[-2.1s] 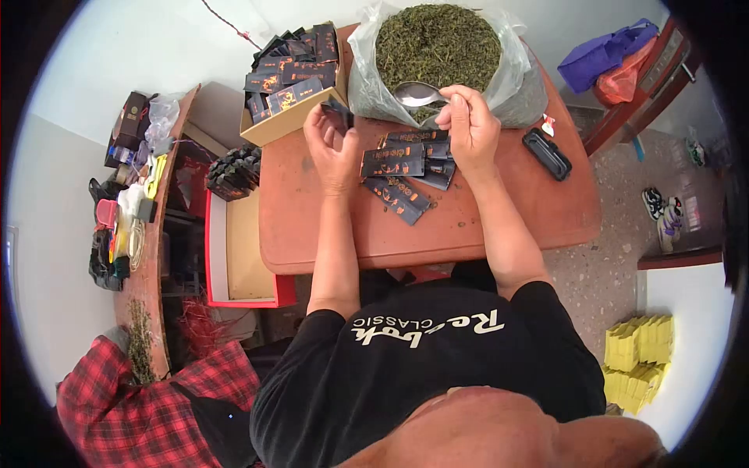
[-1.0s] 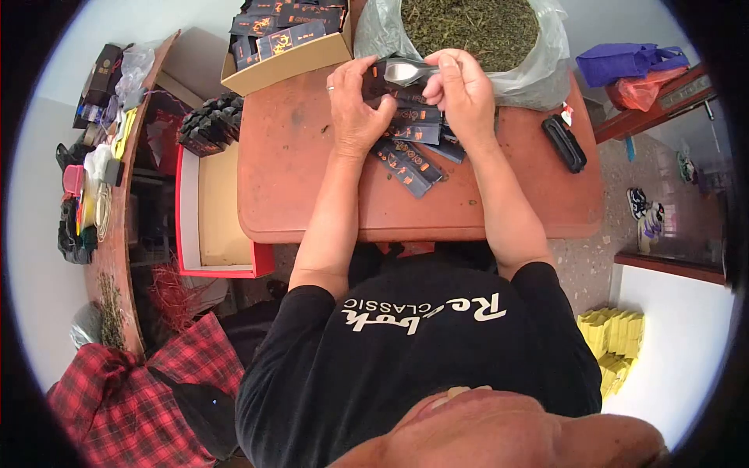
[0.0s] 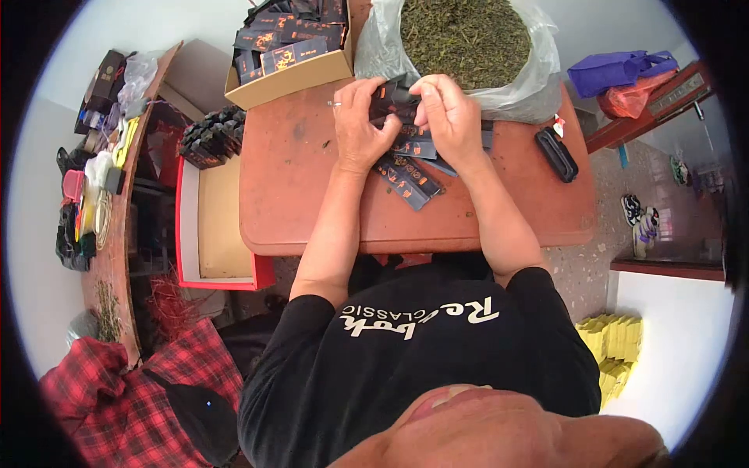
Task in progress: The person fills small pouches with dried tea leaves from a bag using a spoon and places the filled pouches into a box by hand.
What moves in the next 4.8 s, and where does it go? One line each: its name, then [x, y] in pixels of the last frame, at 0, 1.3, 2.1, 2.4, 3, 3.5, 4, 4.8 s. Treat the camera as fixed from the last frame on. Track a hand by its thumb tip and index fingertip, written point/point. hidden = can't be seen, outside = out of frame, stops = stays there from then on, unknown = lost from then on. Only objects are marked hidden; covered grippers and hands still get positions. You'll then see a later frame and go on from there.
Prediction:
metal spoon: [410, 94] [426, 97] [417, 99] [415, 96] [466, 57] [500, 60] [496, 18] [454, 24]
right hand: [426, 85]/[417, 91] [443, 84]/[434, 85] [435, 88]/[424, 88] [437, 93]/[428, 88] [499, 54]/[488, 54] [499, 34]/[512, 38] [506, 12]/[508, 11] [463, 34]/[458, 24]

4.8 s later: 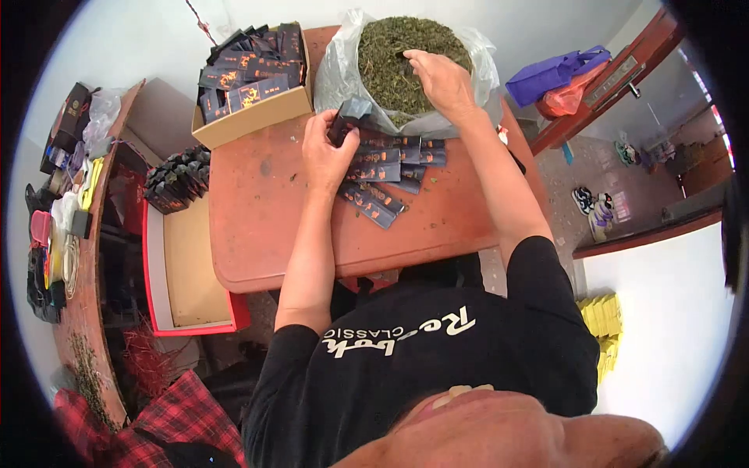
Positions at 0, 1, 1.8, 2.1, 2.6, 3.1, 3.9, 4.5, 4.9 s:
metal spoon: [406, 56] [427, 88] [399, 96] [382, 107] [415, 79] [428, 84] [444, 91] [404, 89] [375, 97]
right hand: [415, 64]/[410, 55] [451, 77]/[439, 78] [422, 76]/[408, 82] [398, 82]/[390, 89] [437, 67]/[432, 66] [428, 84]/[420, 90] [457, 72]/[445, 76] [422, 68]/[409, 75] [383, 76]/[380, 82]

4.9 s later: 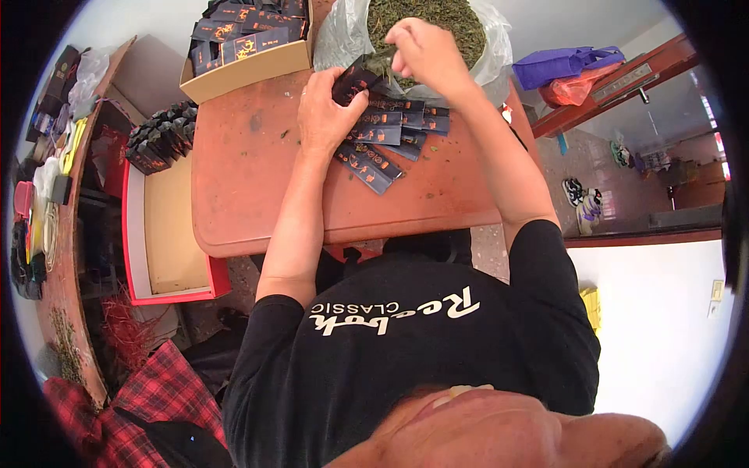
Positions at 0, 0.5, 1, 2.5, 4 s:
metal spoon: [384, 55] [375, 55] [450, 42] [381, 60] [435, 48]
small black tea pouch: [356, 81] [354, 77] [353, 79] [354, 80] [171, 149]
left hand: [360, 92]/[342, 73] [359, 90]/[340, 72] [360, 89]/[341, 73] [363, 93]/[341, 74] [180, 149]/[167, 154]
right hand: [397, 34]/[391, 40] [385, 48]/[384, 45] [471, 34]/[465, 35] [397, 55]/[392, 51] [475, 56]/[466, 49]

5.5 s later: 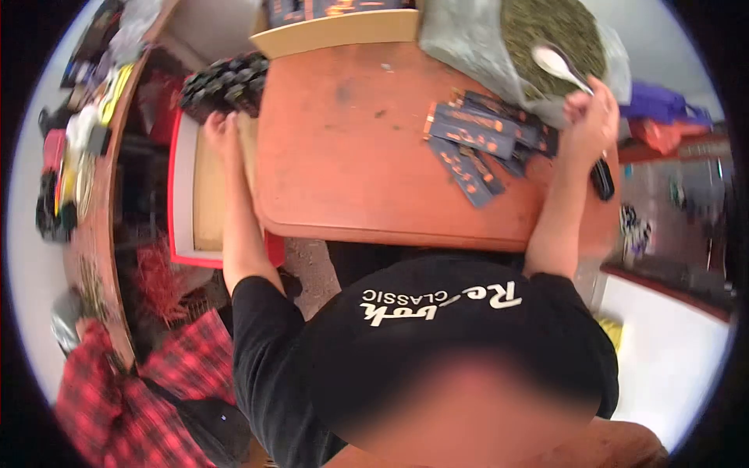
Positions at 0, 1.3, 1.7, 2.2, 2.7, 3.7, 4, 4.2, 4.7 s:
metal spoon: [557, 66] [569, 89] [551, 104] [538, 93] [542, 100] [534, 91] [525, 83] [522, 83] [506, 85]
small black tea pouch: [473, 130] [442, 69] [457, 75] [462, 80] [472, 90] [468, 102] [460, 96] [459, 92] [444, 86]
left hand: [231, 114]/[216, 112] [463, 99]/[441, 56] [473, 101]/[459, 58] [490, 110]/[466, 69] [481, 117]/[480, 74] [476, 109]/[476, 79] [479, 104]/[461, 63] [483, 115]/[461, 64] [458, 104]/[446, 62]
right hand: [601, 91]/[590, 79] [602, 114]/[587, 98] [571, 113]/[561, 101] [568, 98]/[547, 90] [563, 101]/[546, 93] [572, 98]/[550, 89] [561, 92]/[543, 84] [557, 95]/[540, 86] [533, 102]/[525, 91]

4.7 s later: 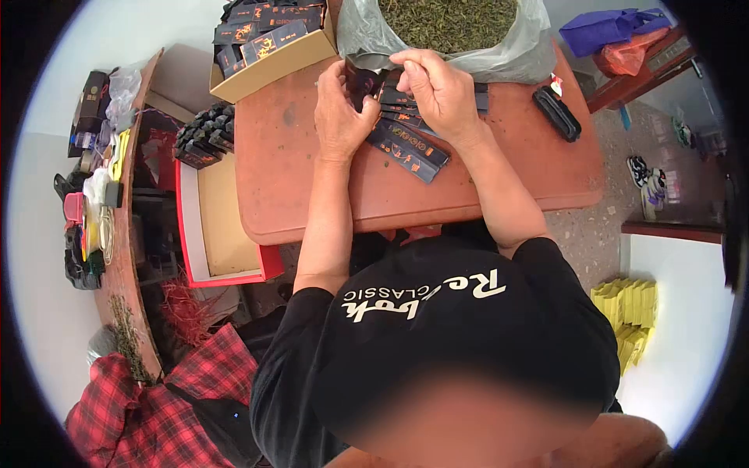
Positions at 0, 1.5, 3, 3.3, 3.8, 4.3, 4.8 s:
metal spoon: [374, 61] [384, 77] [413, 45] [461, 37] [464, 32] [466, 27] [434, 40]
small black tea pouch: [362, 83] [365, 90] [366, 80] [366, 79] [376, 63] [378, 69] [380, 71]
left hand: [369, 94]/[345, 63] [371, 99]/[359, 70] [369, 95]/[355, 69] [369, 92]/[354, 67] [380, 80]/[364, 54] [382, 84]/[368, 58] [383, 86]/[366, 59]
right hand: [406, 64]/[398, 58] [411, 58]/[400, 65] [451, 37]/[441, 40] [485, 17]/[481, 29] [463, 16]/[454, 25] [489, 12]/[473, 16] [454, 18]/[440, 28]

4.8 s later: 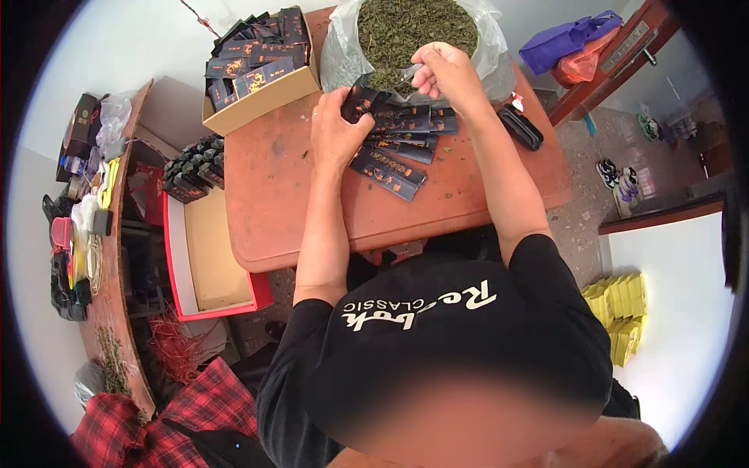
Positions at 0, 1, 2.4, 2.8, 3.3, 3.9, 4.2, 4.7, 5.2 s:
metal spoon: [408, 73] [407, 62] [417, 66] [385, 84] [423, 57] [424, 61] [425, 63] [412, 71] hidden
right hand: [424, 52]/[413, 61] [429, 46]/[422, 49] [439, 47]/[427, 52] [392, 71]/[389, 72] [439, 38]/[438, 42] [429, 49]/[420, 57] [447, 48]/[436, 53] [436, 50]/[425, 60] [382, 85]/[383, 84]

